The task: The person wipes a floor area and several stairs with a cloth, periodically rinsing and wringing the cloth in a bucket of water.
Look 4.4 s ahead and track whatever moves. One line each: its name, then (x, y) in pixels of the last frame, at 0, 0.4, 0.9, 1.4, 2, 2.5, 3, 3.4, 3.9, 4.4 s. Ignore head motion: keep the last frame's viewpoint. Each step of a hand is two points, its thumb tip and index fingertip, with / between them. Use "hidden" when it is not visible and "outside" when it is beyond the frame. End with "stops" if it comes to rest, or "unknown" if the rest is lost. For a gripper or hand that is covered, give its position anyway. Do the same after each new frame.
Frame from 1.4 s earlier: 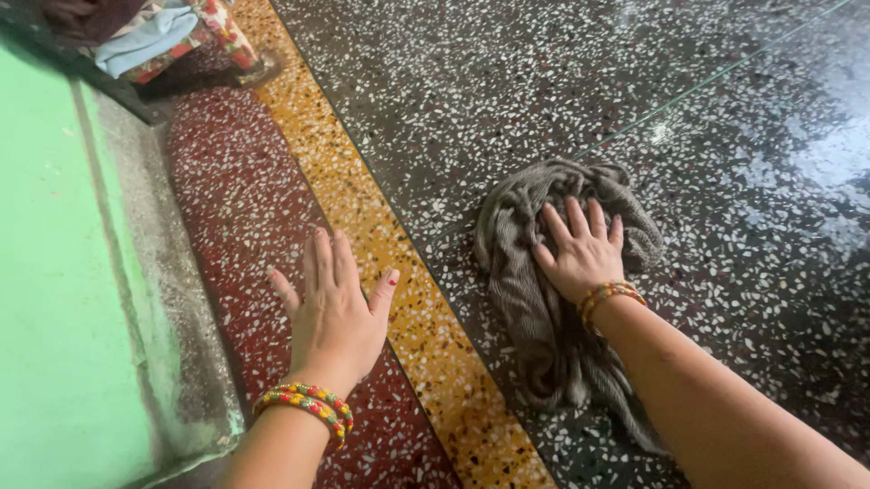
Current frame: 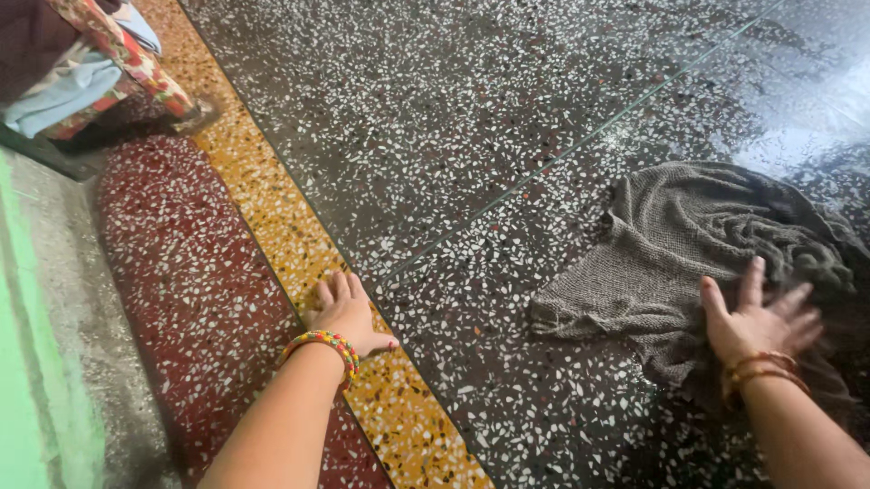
grey cleaning cloth: (707, 258) (552, 200) (413, 231) (785, 269) (516, 395) (635, 300) (665, 232) (365, 276) (323, 415) (547, 179)
left hand: (394, 345)/(347, 273) (396, 340)/(349, 269) (392, 337)/(350, 268) (398, 346)/(352, 275) (391, 328)/(371, 281) (387, 365)/(325, 318) (376, 363)/(316, 313) (293, 343)/(280, 323) (267, 333)/(220, 329) (337, 337)/(255, 326)
right hand: (708, 282)/(763, 264) (476, 216)/(491, 179) (445, 236)/(440, 208) (809, 329)/(835, 308) outside/(471, 479) (678, 309)/(682, 273) (593, 223)/(615, 191) (332, 348)/(319, 317) (353, 454)/(331, 431) (553, 206)/(569, 176)

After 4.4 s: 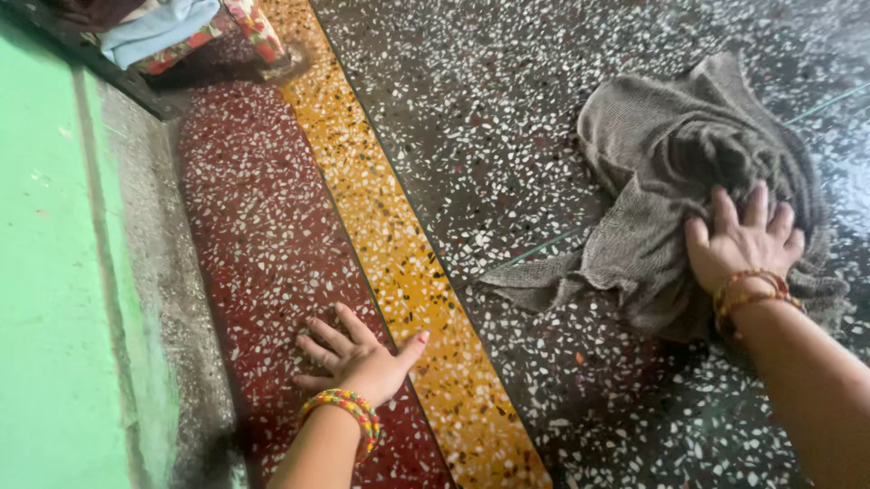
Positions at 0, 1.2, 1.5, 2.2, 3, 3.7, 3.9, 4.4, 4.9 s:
grey cleaning cloth: (693, 190) (815, 193) outside (417, 449) (807, 392) (479, 407) (542, 392) outside outside
left hand: (426, 336)/(338, 307) (430, 337)/(340, 304) (430, 339)/(338, 306) (316, 341)/(287, 334) (390, 445)/(345, 352) (368, 418)/(348, 330) (391, 440)/(347, 331) (389, 448)/(365, 357) (393, 451)/(367, 352)
right hand: (696, 224)/(723, 190) (829, 248)/(859, 224) outside outside (751, 446)/(800, 388) outside/(443, 431) (542, 452)/(572, 399) outside outside

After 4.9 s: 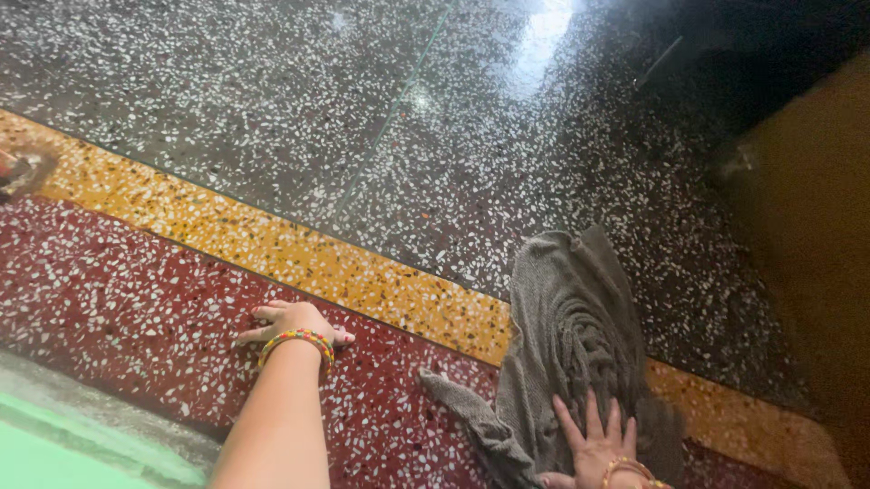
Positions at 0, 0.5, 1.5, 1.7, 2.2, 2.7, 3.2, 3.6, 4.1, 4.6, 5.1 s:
grey cleaning cloth: (571, 360) (582, 363) (758, 357) (772, 414) (546, 439) (712, 370) (614, 318) (517, 358) (508, 364) (503, 373) (503, 385)
left hand: (353, 341)/(289, 309) (356, 347)/(286, 308) (504, 364)/(452, 298) (506, 366)/(454, 301) (482, 371)/(441, 325) (467, 396)/(412, 333) (465, 392)/(409, 330) (444, 389)/(416, 347) (445, 440)/(408, 401) outside outside
right hand: (544, 484)/(559, 402) (558, 480)/(555, 405) (757, 395)/(778, 370) (733, 458)/(761, 434) outside (716, 383)/(731, 355) (558, 341)/(561, 303) (517, 408)/(503, 367) (505, 400)/(494, 357) (499, 405)/(488, 362) (493, 412)/(482, 367)

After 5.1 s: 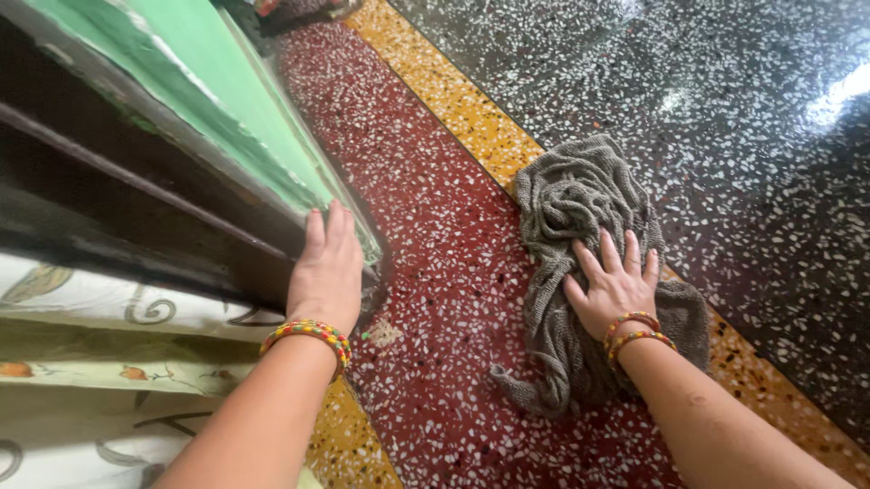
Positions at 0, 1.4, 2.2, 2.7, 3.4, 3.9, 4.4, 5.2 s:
grey cleaning cloth: (591, 265) (677, 412) (542, 408) (625, 402) (625, 412) (640, 448) outside outside
left hand: (351, 268)/(348, 228) (387, 366)/(389, 336) (428, 336)/(426, 289) (453, 375)/(433, 287) (464, 368)/(439, 272) (472, 384)/(452, 290) outside/(542, 432) outside
right hand: (568, 280)/(580, 241) (687, 451)/(721, 406) (470, 487)/(480, 425) (617, 429)/(661, 404) (562, 468)/(604, 429) (574, 487)/(617, 451) outside outside

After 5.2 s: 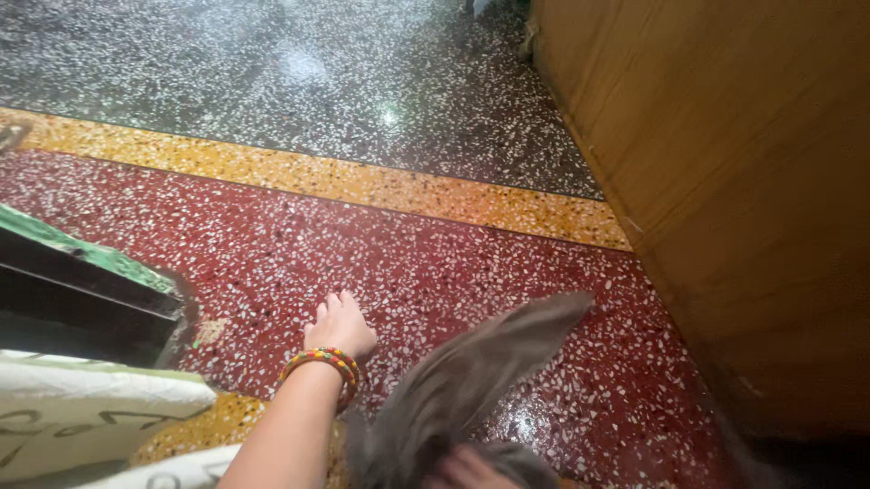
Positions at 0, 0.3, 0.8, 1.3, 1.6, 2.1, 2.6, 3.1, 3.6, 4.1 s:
grey cleaning cloth: (455, 401) (440, 406) (528, 242) (343, 386) (362, 476) (401, 348) (574, 355) (546, 484) (511, 369) (489, 314)
green and cream floral curtain: (95, 414) (95, 414) (95, 414) (95, 414) (95, 414) (95, 414) (95, 414) (95, 414) (95, 414) outside
left hand: (368, 333)/(342, 298) (361, 339)/(338, 308) (341, 347)/(314, 328) (294, 377)/(260, 358) (294, 417)/(253, 394) (342, 427)/(299, 404) (407, 424)/(369, 385) (389, 455)/(356, 423) (292, 430)/(279, 399) (199, 439)/(163, 398)
right hand: outside/(444, 469) (501, 430)/(479, 409) (506, 252)/(514, 222) (368, 488)/(336, 469) outside/(307, 473) (422, 350)/(411, 309) (575, 395)/(595, 368) outside (482, 339)/(482, 304) (482, 306)/(475, 277)

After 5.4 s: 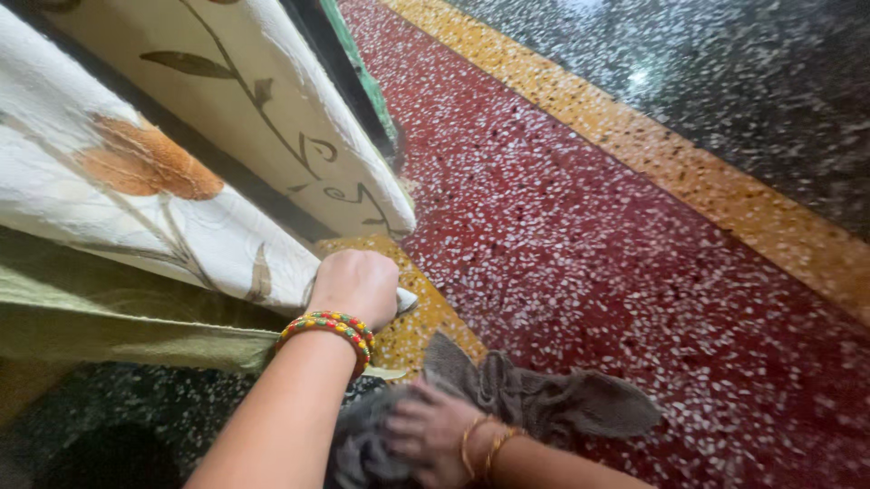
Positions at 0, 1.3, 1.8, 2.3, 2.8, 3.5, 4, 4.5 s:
grey cleaning cloth: (469, 407) outside outside hidden outside outside outside outside
left hand: (378, 289)/(375, 291) outside outside unknown
right hand: (420, 463)/(394, 438) outside unknown

